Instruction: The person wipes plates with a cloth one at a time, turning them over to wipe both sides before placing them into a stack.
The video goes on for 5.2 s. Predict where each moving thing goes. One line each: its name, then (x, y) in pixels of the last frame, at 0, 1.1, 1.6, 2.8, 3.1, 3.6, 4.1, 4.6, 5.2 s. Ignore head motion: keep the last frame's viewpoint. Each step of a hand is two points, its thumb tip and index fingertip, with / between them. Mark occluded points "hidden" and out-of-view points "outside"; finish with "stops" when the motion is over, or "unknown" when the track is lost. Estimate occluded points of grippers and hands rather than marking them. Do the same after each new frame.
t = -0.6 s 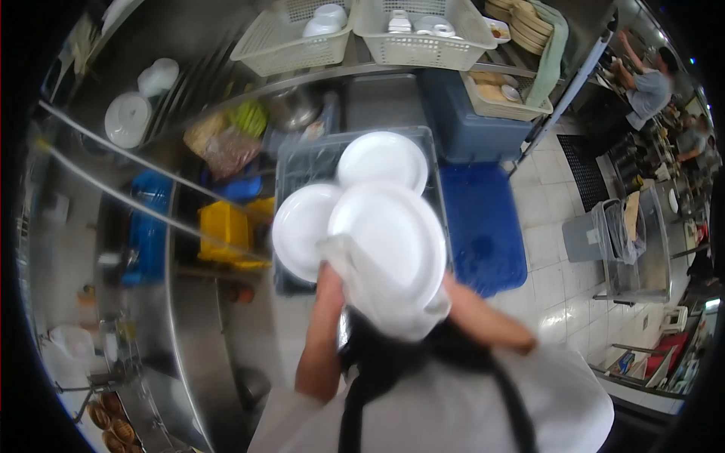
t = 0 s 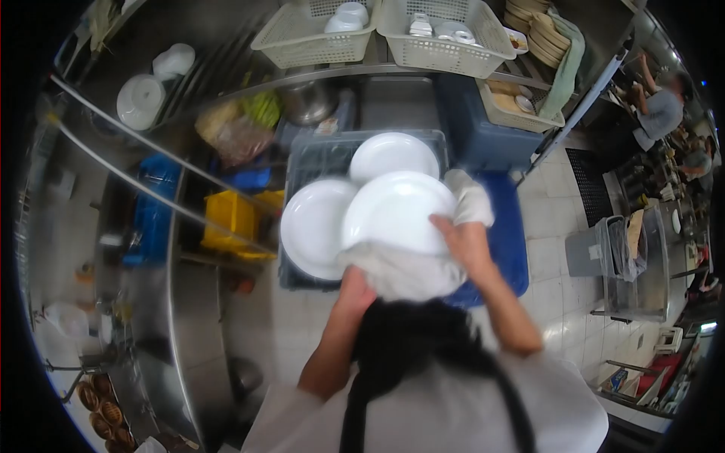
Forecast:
bunch of white plates: (400, 223) (419, 261) (412, 229) (401, 230) (397, 229) (401, 246) (409, 241) (404, 239) (422, 253)
white cloth: (408, 272) (453, 212) (419, 268) (427, 234) (404, 235) (459, 286) (440, 253) (415, 229) (390, 175)
left hand: (364, 250)/(377, 243) (373, 256)/(389, 253) (372, 261)/(369, 246) (370, 274)/(374, 252) (362, 273)/(366, 248) (356, 251)/(366, 245) (384, 280)/(384, 259) (376, 277)/(378, 262) (381, 268)/(389, 255)
right hand: (444, 211)/(455, 193) (479, 204)/(440, 213) (412, 274)/(411, 274) (411, 230)/(433, 207) (439, 264)/(457, 239) (513, 247)/(469, 251) (440, 209)/(454, 203) (407, 229)/(420, 217) (463, 229)/(432, 229)

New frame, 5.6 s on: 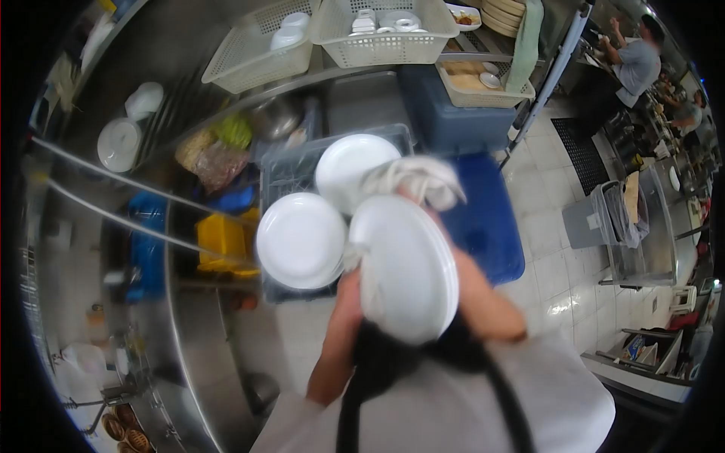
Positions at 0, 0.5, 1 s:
bunch of white plates: (403, 267) (387, 259) (390, 235)
white cloth: (413, 181) (364, 168) (371, 289)
left hand: (360, 263)/(367, 256) (345, 253)/(352, 246) (349, 266)/(357, 259)
right hand: (409, 210)/(383, 228) (405, 206)/(386, 222) (431, 220)/(429, 215)

